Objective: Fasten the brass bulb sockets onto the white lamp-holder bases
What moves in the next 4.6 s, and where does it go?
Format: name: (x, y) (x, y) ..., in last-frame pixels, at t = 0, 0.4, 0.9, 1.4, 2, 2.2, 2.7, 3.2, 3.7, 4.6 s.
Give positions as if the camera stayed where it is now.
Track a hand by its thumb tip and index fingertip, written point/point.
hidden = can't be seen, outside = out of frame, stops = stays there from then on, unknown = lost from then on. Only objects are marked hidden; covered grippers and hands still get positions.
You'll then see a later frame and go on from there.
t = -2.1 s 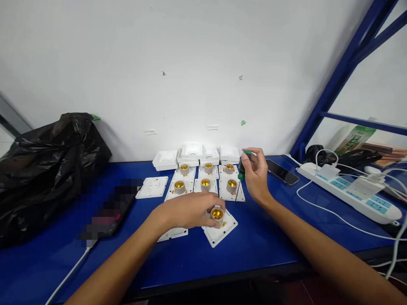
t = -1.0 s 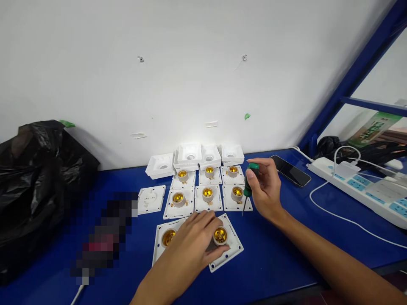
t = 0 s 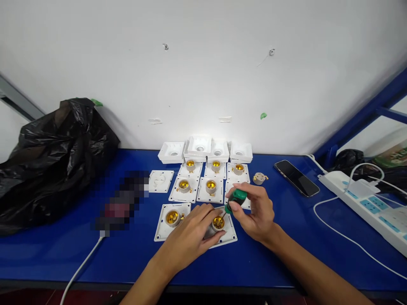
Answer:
green-handled screwdriver: (231, 203) (233, 205) (232, 195) (224, 200) (237, 189) (242, 184) (239, 184) (253, 176) (264, 171) (250, 171)
white base with brass socket: (220, 227) (221, 227) (215, 225) (216, 226) (208, 221) (204, 221) stops
white square base plate: (160, 181) (160, 181) (160, 181) (160, 181) (160, 181) (160, 181) (160, 177) (241, 218) (242, 220) (234, 221)
left hand: (221, 233)/(225, 215) (220, 233)/(224, 210) (214, 230)/(220, 213) (214, 230)/(220, 212) (204, 225)/(212, 203) (166, 195)/(171, 185) (159, 187)/(164, 191) (235, 251)/(250, 251) (240, 251)/(248, 252) (224, 182)/(216, 192)
right hand: (229, 205)/(234, 186) (231, 209)/(236, 187) (240, 198)/(246, 176) (220, 211)/(225, 181) (245, 183)/(251, 166) (249, 176)/(257, 163) (244, 174)/(250, 164) (257, 165)/(265, 157) (272, 159)/(280, 154) (256, 158)/(261, 150)

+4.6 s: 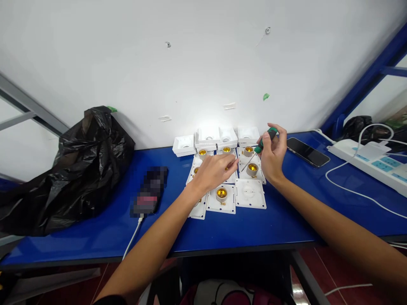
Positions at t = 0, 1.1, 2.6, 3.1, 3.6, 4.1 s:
green-handled screwdriver: (259, 147) (248, 161) (245, 170) (246, 170) stops
right hand: (264, 133)/(267, 126) (244, 160)/(254, 144) (239, 171)/(249, 158) (241, 169)/(249, 155) (242, 168)/(251, 154) (243, 167)/(250, 152)

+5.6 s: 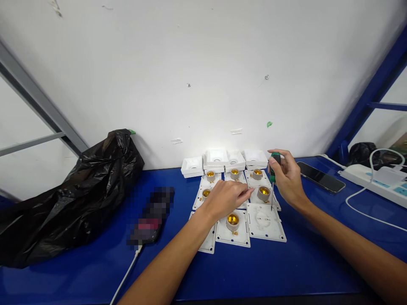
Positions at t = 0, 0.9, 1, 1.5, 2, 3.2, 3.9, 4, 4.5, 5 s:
green-handled screwdriver: (273, 176) (279, 174) (280, 173) (282, 166) (282, 177) (277, 177) (279, 175) (281, 176) (282, 176) (285, 183)
white square base plate: (265, 222) (265, 222) (265, 222) (265, 222) (265, 222) (267, 226) (260, 225) (260, 225) (258, 224) (255, 221)
left hand: (254, 190)/(241, 202) (252, 195)/(239, 204) (252, 194)/(239, 204) (250, 197)/(239, 205) (253, 199)/(242, 207) (271, 227)/(268, 218) (264, 229)/(260, 220) (264, 229)/(260, 220) (263, 229)/(259, 220) (211, 190)/(204, 187)
right hand: (269, 159)/(267, 154) (278, 158)/(278, 152) (281, 156)/(281, 150) (273, 166)/(277, 164) (274, 183)/(278, 178) (269, 182)/(273, 177) (271, 179)/(278, 177) (274, 178)/(280, 177) (275, 180)/(281, 180) (278, 192)/(283, 187)

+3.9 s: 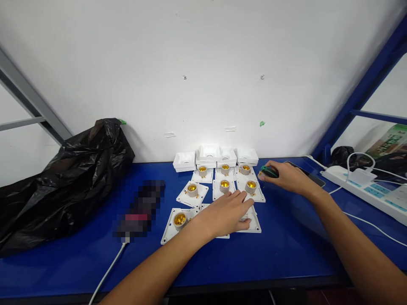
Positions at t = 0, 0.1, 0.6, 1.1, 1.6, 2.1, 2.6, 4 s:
green-handled screwdriver: (268, 173) (270, 173) (271, 174) (273, 180) (273, 180) (292, 158) stops
white square base plate: (247, 219) (247, 218) (245, 218) (242, 215) (242, 215) (255, 221) (258, 224) (258, 224)
brass bulb socket: (273, 183) (273, 183) (273, 183) (273, 183) (273, 183) (273, 183) hidden (250, 194)
left hand: (251, 222)/(247, 214) (250, 222)/(247, 214) (250, 222)/(246, 214) (202, 184)/(195, 182) (187, 215)/(181, 209) (268, 232)/(262, 227) (276, 189)/(274, 185) (264, 205)/(259, 197)
right hand: (260, 176)/(267, 175) (263, 176)/(269, 174) (263, 178)/(270, 178) (266, 188)/(270, 184) (268, 191)/(270, 183) (281, 148)/(282, 153) (286, 148)/(289, 152) (281, 149)/(285, 153)

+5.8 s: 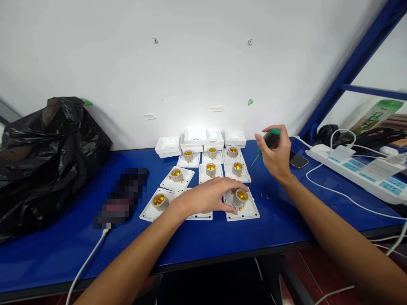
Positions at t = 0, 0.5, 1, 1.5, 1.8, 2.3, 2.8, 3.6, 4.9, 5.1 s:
green-handled screwdriver: (265, 145) (266, 145) (265, 145) (266, 144) (261, 149) (257, 152) stops
white base with brass socket: (199, 211) (199, 211) (199, 211) (199, 211) (199, 211) (199, 211) (199, 211) (199, 211) (199, 211) (212, 194)
white base with brass socket: (160, 204) (160, 204) (160, 204) (160, 204) (160, 204) (160, 204) (160, 204) (160, 204) (176, 197) (169, 194)
white base with brass socket: (177, 178) (177, 178) (177, 178) (177, 178) (177, 178) (177, 178) (177, 178) (164, 175) (168, 172) (168, 172)
left hand: (240, 215)/(251, 193) (243, 216)/(241, 200) (240, 215)/(241, 197) (243, 212)/(241, 198) (244, 212)/(236, 199) (246, 216)/(232, 201) (241, 192)/(226, 190) (165, 170)/(160, 171) (185, 169)/(180, 179) (206, 195)/(205, 191)
right hand: (256, 134)/(264, 135) (256, 135)/(264, 134) (256, 136)/(264, 135) (258, 134)/(265, 134) (250, 139)/(256, 138) (249, 141)/(252, 145) stops

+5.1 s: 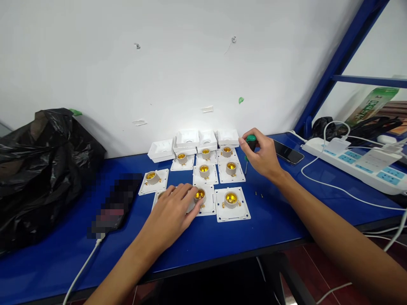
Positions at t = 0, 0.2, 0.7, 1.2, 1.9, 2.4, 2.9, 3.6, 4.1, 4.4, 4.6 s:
green-handled screwdriver: (249, 151) (248, 152) (249, 152) (249, 152) (248, 153) (249, 152) (248, 152) (249, 154) (248, 160) (247, 165) (247, 163)
white base with brass socket: (200, 199) (199, 201) (182, 215) stops
white base with brass socket: (160, 200) (161, 203) (144, 215) (144, 219) stops
white base with brass socket: (153, 180) (153, 180) (153, 180) (155, 183) (157, 185) (175, 181) stops
left hand: (198, 199)/(198, 194) (194, 209)/(197, 194) (172, 227)/(175, 210) (175, 180)/(180, 171) (160, 180)/(160, 183) (182, 176)/(179, 177) (229, 184)/(232, 186) (241, 204)/(238, 191) (237, 204)/(236, 199) stops
right hand: (239, 140)/(244, 145) (239, 141)/(244, 146) (238, 141)/(243, 146) (239, 141)/(244, 146) (238, 141)/(243, 146) (239, 141)/(243, 146) (240, 141)/(244, 145) (240, 140)/(243, 148) (236, 147)/(242, 154) (231, 152)/(239, 159) (231, 151)/(239, 158)

